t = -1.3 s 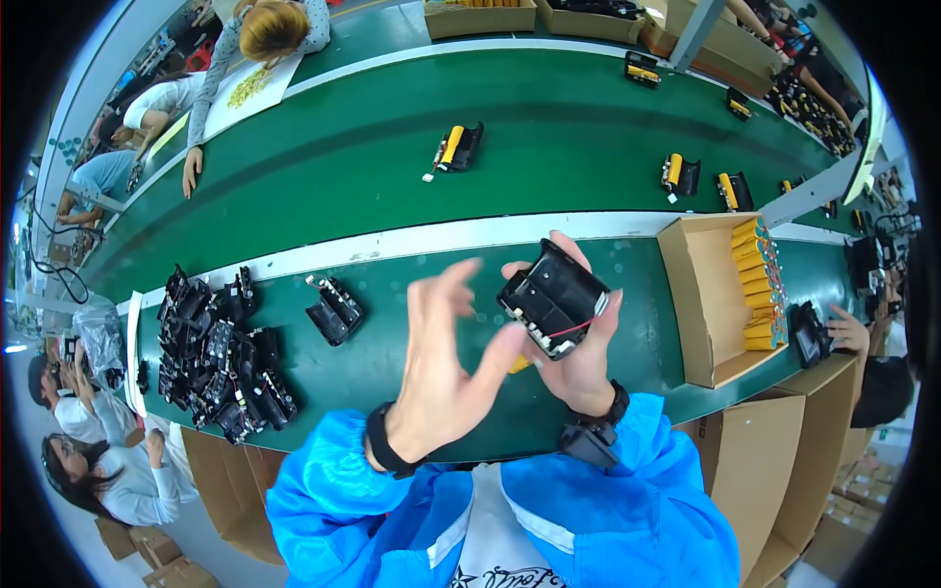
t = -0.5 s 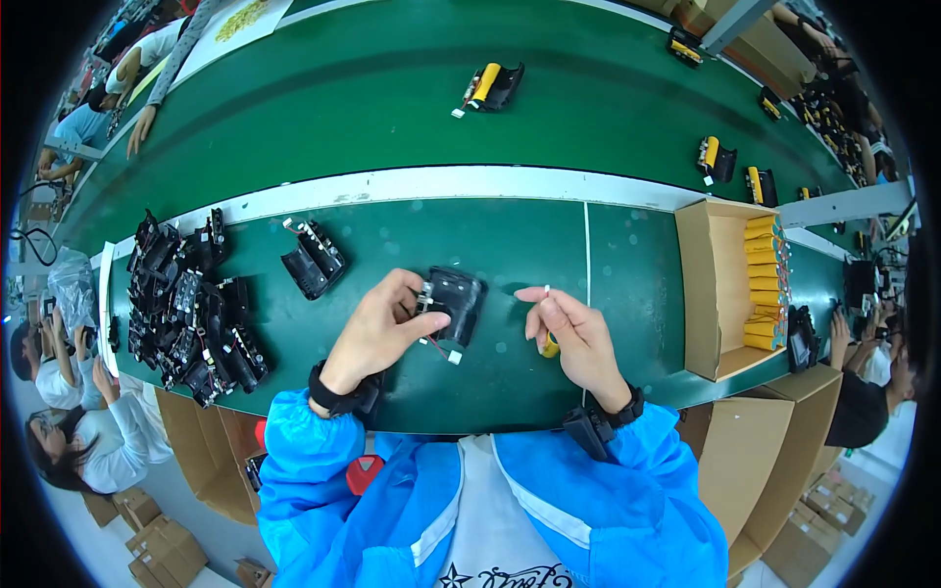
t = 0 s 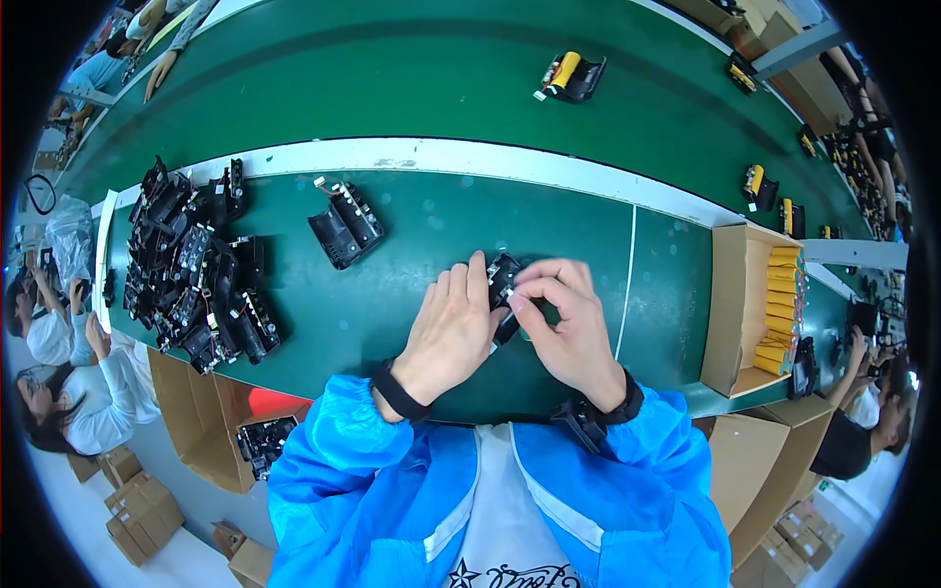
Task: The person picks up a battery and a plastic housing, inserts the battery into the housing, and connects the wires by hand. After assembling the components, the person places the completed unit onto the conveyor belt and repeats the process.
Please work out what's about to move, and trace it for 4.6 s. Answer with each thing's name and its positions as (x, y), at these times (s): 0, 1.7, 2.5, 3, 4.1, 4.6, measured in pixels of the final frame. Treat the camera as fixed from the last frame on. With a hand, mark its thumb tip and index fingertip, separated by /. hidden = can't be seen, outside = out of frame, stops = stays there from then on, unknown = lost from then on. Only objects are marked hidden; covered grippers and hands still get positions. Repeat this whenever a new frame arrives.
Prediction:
black plastic housing: (504, 291) (506, 284) (494, 275) (494, 283) (488, 295) (393, 94)
yellow battery with wires: hidden (567, 286) (504, 286) (496, 289) (497, 289) (380, 76)
left hand: (494, 311)/(480, 256) (511, 304)/(485, 259) (479, 317)/(473, 275) (460, 319)/(472, 290) (492, 304)/(474, 280) (370, 100)/(345, 113)
right hand: (521, 299)/(518, 292) (561, 321)/(563, 290) (497, 317)/(498, 287) (484, 316)/(481, 282) (479, 320)/(510, 257) (702, 305)/(715, 282)

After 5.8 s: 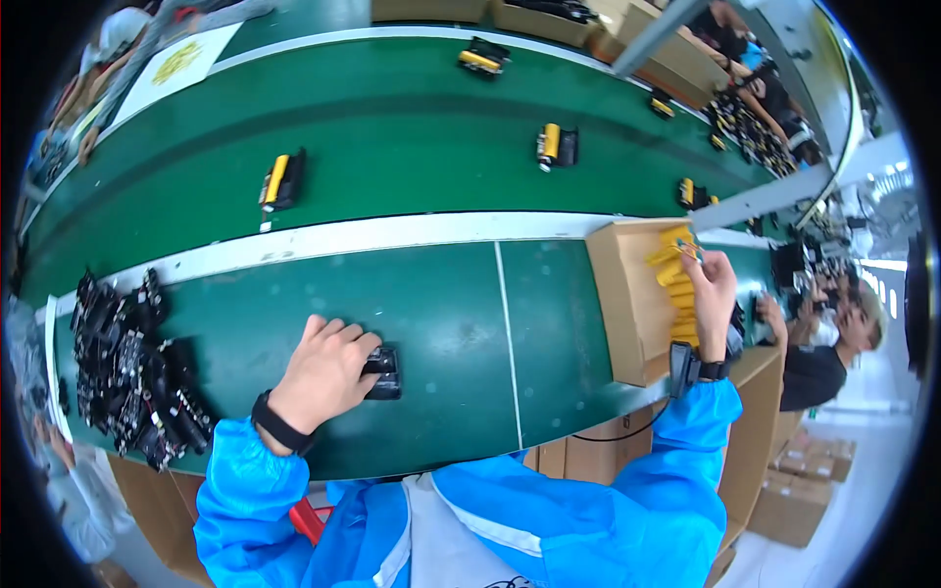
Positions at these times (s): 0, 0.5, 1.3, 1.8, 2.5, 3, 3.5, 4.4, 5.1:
black plastic housing: (378, 372) (391, 362) (403, 349) (374, 348) (381, 346) (379, 347) (380, 343) (379, 337) (373, 333)
yellow battery with wires: (669, 256) (563, 344) (449, 374) hidden hidden hidden hidden hidden (410, 386)
left hand: (371, 376)/(376, 349) (385, 370)/(383, 335) (410, 352)/(401, 319) (380, 348)/(374, 321) (389, 356)/(374, 318) (385, 359)/(374, 319) (383, 364)/(376, 322) (378, 362)/(369, 318) (378, 361)/(367, 321)
right hand: (692, 259)/(694, 259) (574, 303)/(551, 321) (439, 370)/(437, 342) (439, 368)/(435, 362) (438, 358)/(434, 367) (396, 344)/(395, 345) (392, 345)/(391, 343) (389, 342)/(386, 341) (384, 340)/(381, 344)

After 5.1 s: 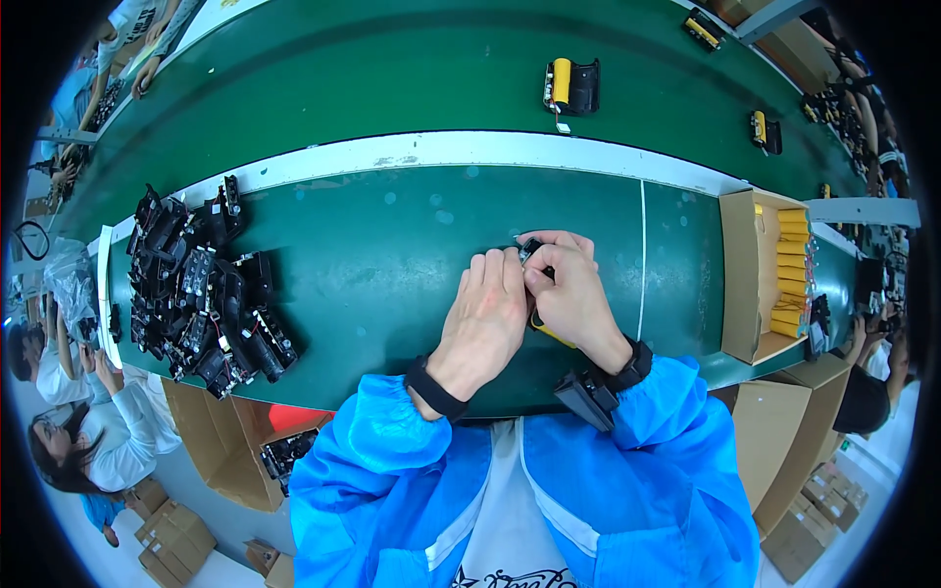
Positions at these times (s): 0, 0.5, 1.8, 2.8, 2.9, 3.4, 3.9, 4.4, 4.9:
black plastic housing: (534, 268) (533, 268) (511, 254) (503, 246) (506, 248) (488, 248) (496, 84) (429, 82) (429, 82)
yellow battery with wires: (550, 329) (564, 307) (541, 251) (516, 232) (511, 236) (477, 231) (478, 64) (422, 81) (422, 81)
left hand: (516, 297)/(512, 251) (526, 289)/(504, 246) (508, 295)/(515, 254) (520, 256)/(498, 252) (520, 253)/(497, 249) (473, 254)/(454, 243) (491, 91)/(464, 93) (268, 270)/(257, 266) (237, 307)/(233, 308)
right hand: (526, 274)/(523, 278) (566, 326)/(566, 295) (530, 283)/(529, 253) (517, 278)/(515, 221) (515, 280)/(517, 220) (562, 279)/(570, 226) (740, 196)/(732, 205) (792, 208)/(783, 210) (765, 235)/(746, 244)

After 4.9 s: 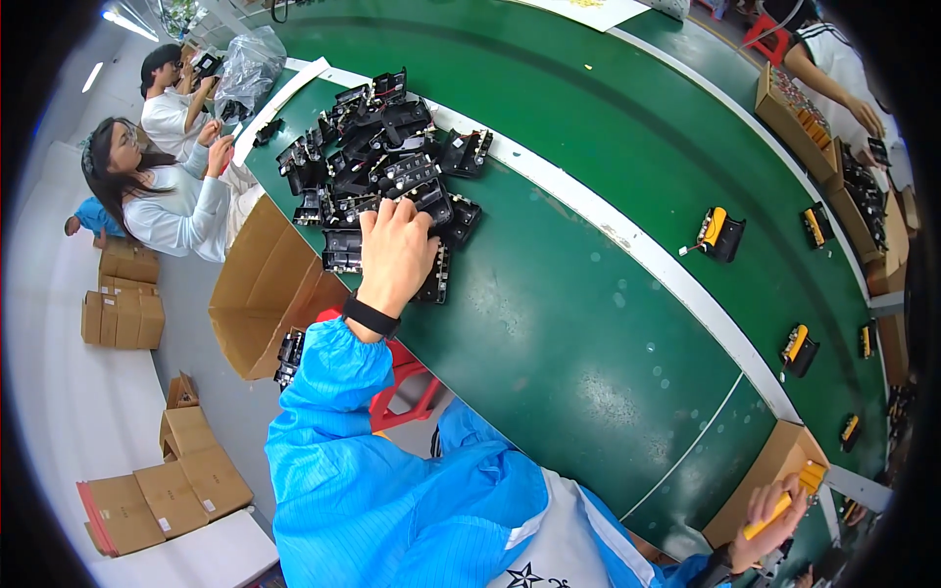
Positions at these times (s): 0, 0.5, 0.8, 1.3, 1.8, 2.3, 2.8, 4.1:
black plastic housing: (425, 203) (574, 286) (636, 341) (639, 343) (638, 335) (641, 335) stops
yellow battery with wires: (767, 514) (677, 468) (647, 438) (639, 428) (624, 391) (630, 394) (636, 391) (655, 345)
left hand: (429, 235)/(426, 232) (560, 325)/(565, 319) (625, 376)/(633, 364) (625, 356)/(646, 316) (620, 345)/(631, 310) (620, 343)/(628, 316) (626, 343)/(631, 317) (617, 354)/(626, 322)
right hand: (804, 489)/(789, 486) (714, 437)/(705, 423) (660, 410)/(648, 406) (656, 393)/(649, 389) (643, 347)/(640, 346) (635, 332)/(633, 329) (644, 339)/(646, 335) (634, 353)/(641, 337)

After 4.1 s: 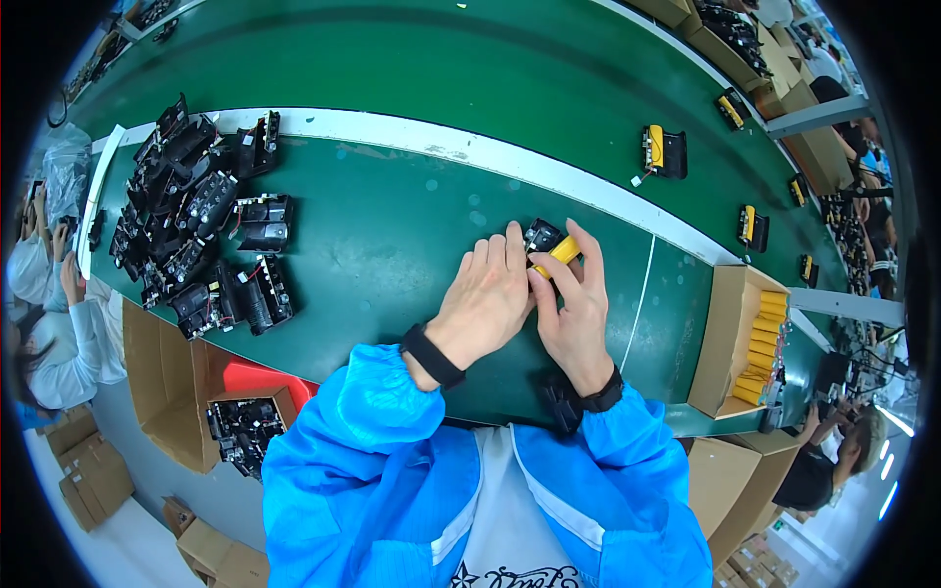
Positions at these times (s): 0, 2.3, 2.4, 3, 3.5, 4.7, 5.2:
black plastic housing: (544, 247) (493, 88) (488, 89) (552, 110) stops
yellow battery with wires: (557, 257) (482, 70) (476, 72) (542, 105) stops
black plastic housing: (266, 294) (266, 294) (266, 294) (266, 294) (258, 268) (437, 242) (472, 260)
yellow battery with wires: hidden hidden hidden hidden hidden (621, 312) (591, 336)
left hand: (518, 284)/(512, 245) (482, 90)/(455, 86) (477, 83)/(447, 82) (237, 266)/(227, 263) (278, 295)/(267, 303) (439, 289)/(406, 225) (459, 267)/(470, 224)
right hand: (537, 276)/(536, 257) (766, 337)/(772, 340) (766, 334)/(769, 339) (812, 337)/(807, 325) (804, 351)/(795, 344) (612, 317)/(623, 304) (600, 301)/(593, 307)

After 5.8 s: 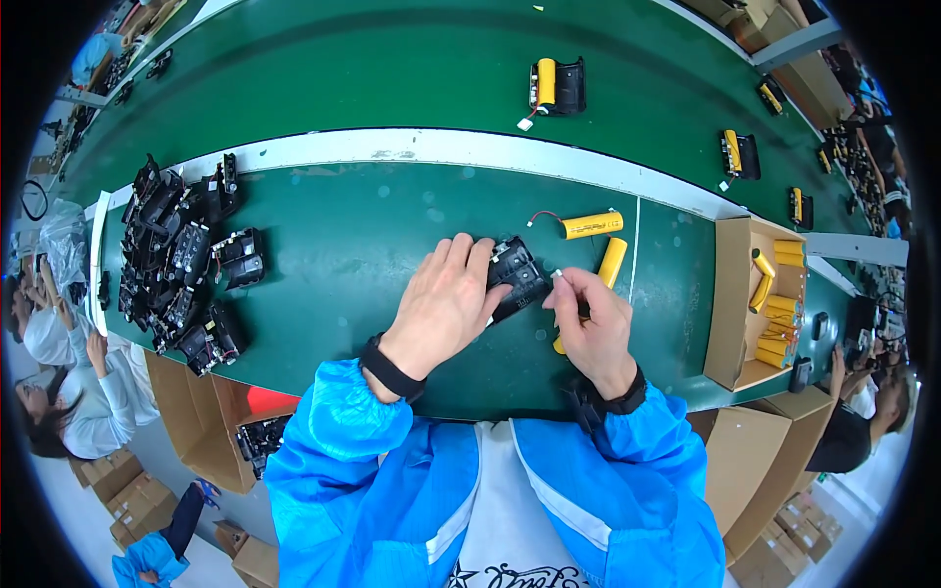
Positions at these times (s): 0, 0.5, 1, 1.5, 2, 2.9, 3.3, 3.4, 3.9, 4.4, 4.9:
black plastic housing: (513, 276) (520, 266) (519, 259) (521, 254) (528, 263) (534, 255) (531, 251) (529, 250) (514, 248) (499, 250) (493, 248)
yellow battery with wires: (566, 337) (522, 335) (531, 325) (543, 315) (573, 289) (576, 291) (566, 275) (567, 271) (531, 252) (514, 265) (506, 257)
left hand: (499, 290)/(487, 243) (499, 287)/(491, 252) (497, 283)/(491, 257) (503, 281)/(490, 252) (513, 282)/(489, 258) (519, 274)/(492, 252) (520, 273)/(492, 252) (519, 273)/(490, 252) (496, 284)/(478, 237) (466, 300)/(484, 261) (452, 293)/(473, 265)
right hand: (557, 286)/(553, 279) (510, 274)/(508, 267) (515, 271)/(504, 264) (520, 269)/(519, 248) (577, 299)/(569, 279) (547, 302)/(571, 278) (542, 295)/(566, 275) (545, 291)/(565, 268) (500, 283)/(521, 253) (492, 284)/(508, 246) (484, 288)/(503, 242)

